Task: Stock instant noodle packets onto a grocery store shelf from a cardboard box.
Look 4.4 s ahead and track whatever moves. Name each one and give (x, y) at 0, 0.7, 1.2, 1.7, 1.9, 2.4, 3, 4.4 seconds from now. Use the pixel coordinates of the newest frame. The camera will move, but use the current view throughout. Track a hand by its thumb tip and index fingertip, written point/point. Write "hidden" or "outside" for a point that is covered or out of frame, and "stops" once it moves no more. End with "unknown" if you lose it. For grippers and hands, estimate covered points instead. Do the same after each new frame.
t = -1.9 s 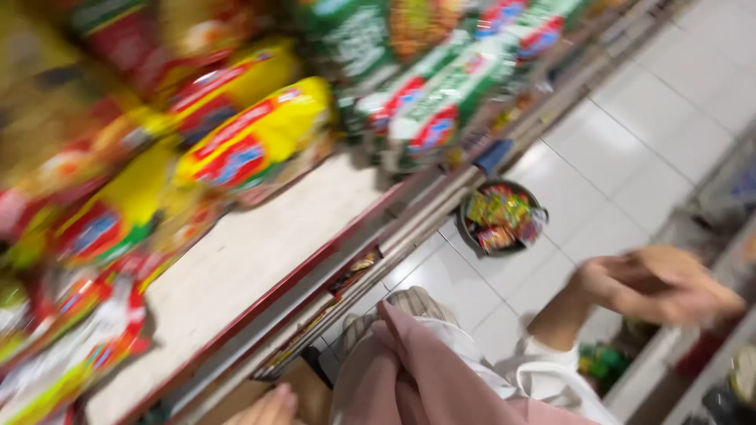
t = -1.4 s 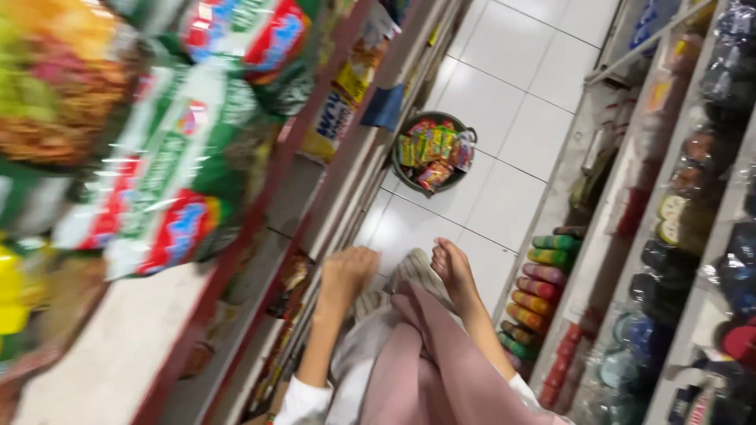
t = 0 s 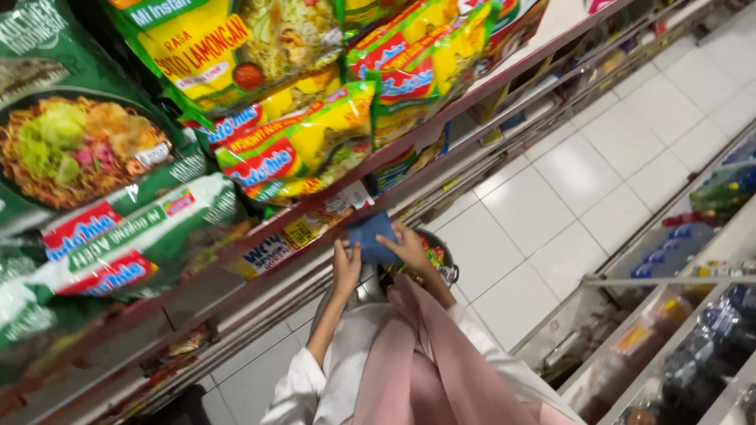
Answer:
blue cleaning cloth: (373, 237) (365, 359) outside outside outside outside outside outside
left hand: (358, 242)/(354, 244) (367, 377)/(365, 356) outside outside outside outside outside outside
right hand: (378, 238)/(385, 229) (403, 345)/(388, 311) outside outside outside outside outside outside

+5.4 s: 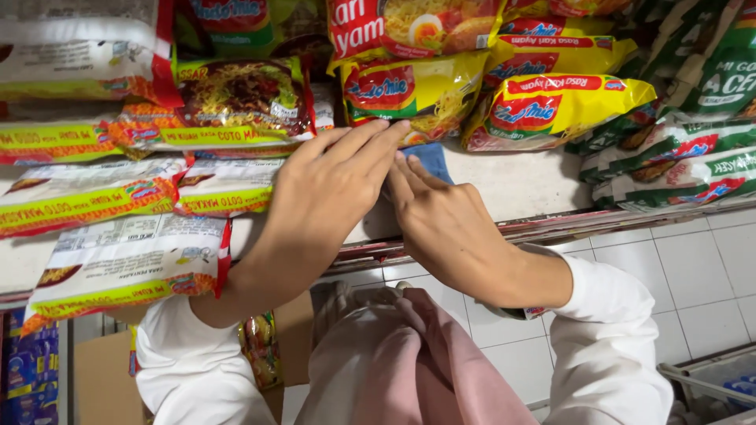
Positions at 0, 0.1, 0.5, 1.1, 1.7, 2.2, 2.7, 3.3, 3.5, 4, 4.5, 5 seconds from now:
blue cleaning cloth: (428, 163) (416, 165) (366, 236) (537, 199) (365, 241) (530, 183) (414, 204) (542, 195) (539, 203) (567, 247) (553, 153) (515, 183)
yellow Indomie Kari Ayam noodle packet: (555, 112) (555, 112) (555, 112) (555, 112) (555, 112) (555, 112) (555, 112) (555, 112) (555, 112) (582, 119) (652, 51) (634, 97)
left hand: (356, 181)/(385, 137) (364, 179)/(393, 126) (368, 193)/(387, 125) (331, 281)/(380, 225) (315, 275)/(304, 240) (379, 275)/(378, 251) (387, 267)/(370, 209) (480, 209)/(517, 162) (522, 154)/(564, 95) (530, 156)/(548, 88) (593, 113)/(580, 26) (577, 117)/(579, 73)
right hand: (422, 209)/(406, 151) (416, 226)/(402, 179) (368, 241)/(346, 217) (575, 223)/(541, 181) (372, 236)/(353, 223) (530, 187)/(536, 163) (422, 258)/(394, 194) (553, 212)/(568, 185) (572, 238)/(555, 204) (594, 276)/(582, 239) (560, 181)/(565, 164) (523, 180)/(506, 160)

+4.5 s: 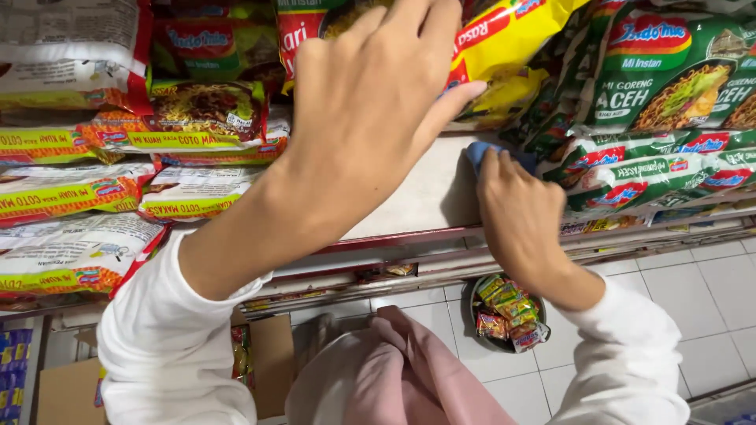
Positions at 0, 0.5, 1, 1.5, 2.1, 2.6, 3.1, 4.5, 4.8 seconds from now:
blue cleaning cloth: (487, 156) (453, 178) (416, 202) (326, 236) (349, 194) (254, 226) (442, 211) (494, 328) (533, 345)
yellow Indomie Kari Ayam noodle packet: (502, 41) (528, 95) (515, 111) (498, 118) stops
left hand: (477, 93)/(448, 22) (490, 115)/(482, 76) (495, 120)/(493, 81) (447, 139)/(466, 74) (235, 229)/(250, 196) (220, 214)/(238, 168) (292, 244)/(291, 202) (482, 319)/(479, 311) (507, 326)/(511, 328)
right hand: (494, 180)/(497, 165) (466, 182)/(450, 164) (428, 231)/(410, 200) (336, 245)/(309, 222) (352, 218)/(333, 188) (251, 228)/(246, 220) (460, 220)/(448, 195) (497, 357)/(538, 346) (511, 354)/(545, 335)

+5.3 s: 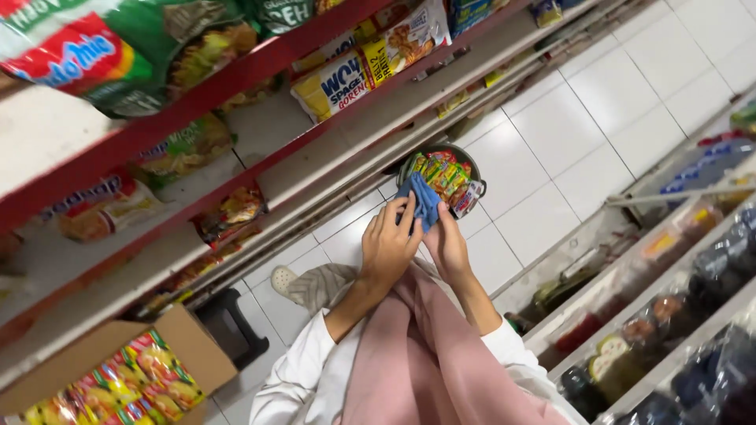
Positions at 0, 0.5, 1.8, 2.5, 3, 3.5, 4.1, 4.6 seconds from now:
blue cleaning cloth: (421, 201) (422, 210) (390, 139) stops
left hand: (420, 222)/(411, 195) (373, 192)/(380, 195) (305, 281)/(302, 277) outside outside outside outside outside
right hand: (444, 204)/(421, 189) (445, 206)/(435, 198) (422, 135)/(415, 140) (8, 195)/outside (22, 118)/outside outside (13, 84)/outside (9, 92)/outside

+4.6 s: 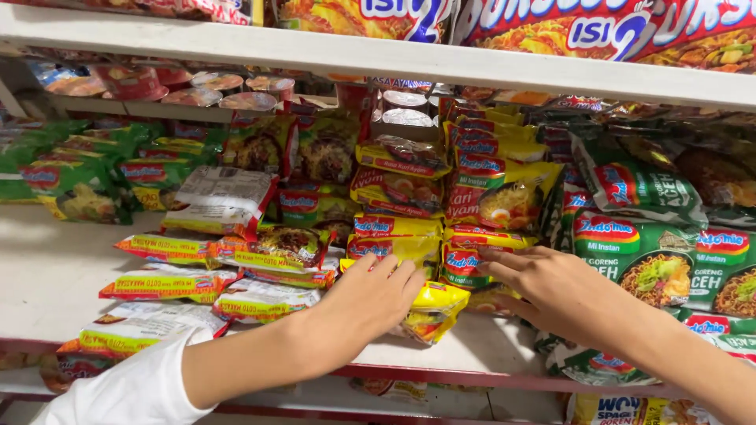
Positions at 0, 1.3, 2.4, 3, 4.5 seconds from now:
yellow Indomie Kari Ayam noodle packet: (416, 307) (397, 273) stops
yellow Indomie Kari Ayam noodle packet: (402, 157) (389, 182) (508, 298) stops
left hand: (381, 314)/(408, 278) (385, 333)/(428, 289) (413, 318)/(449, 266) (400, 223)/(403, 165) (469, 352)/(466, 307)
right hand: (495, 304)/(483, 262) (456, 201)/(416, 160) (509, 322)/(469, 266) (491, 331)/(476, 267) (532, 368)/(518, 335)

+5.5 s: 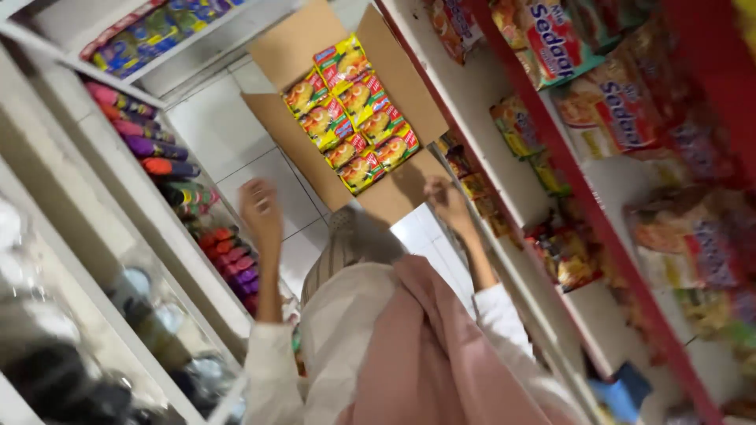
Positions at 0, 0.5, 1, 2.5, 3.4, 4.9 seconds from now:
blue cleaning cloth: (621, 391) (621, 391) (621, 391) (621, 391) outside outside
yellow Indomie noodle packet: (396, 146) (395, 139) (390, 110) (521, 381) (554, 382) (545, 410)
left hand: (267, 187)/(261, 178) (391, 151)/(382, 134) (379, 125)/(380, 112) (529, 371)/(526, 374) (563, 349)/(564, 357) (549, 366)/(562, 373)
right hand: (429, 194)/(426, 178) (413, 137)/(422, 125) (417, 116)/(413, 119) (589, 400)/(584, 391) outside outside

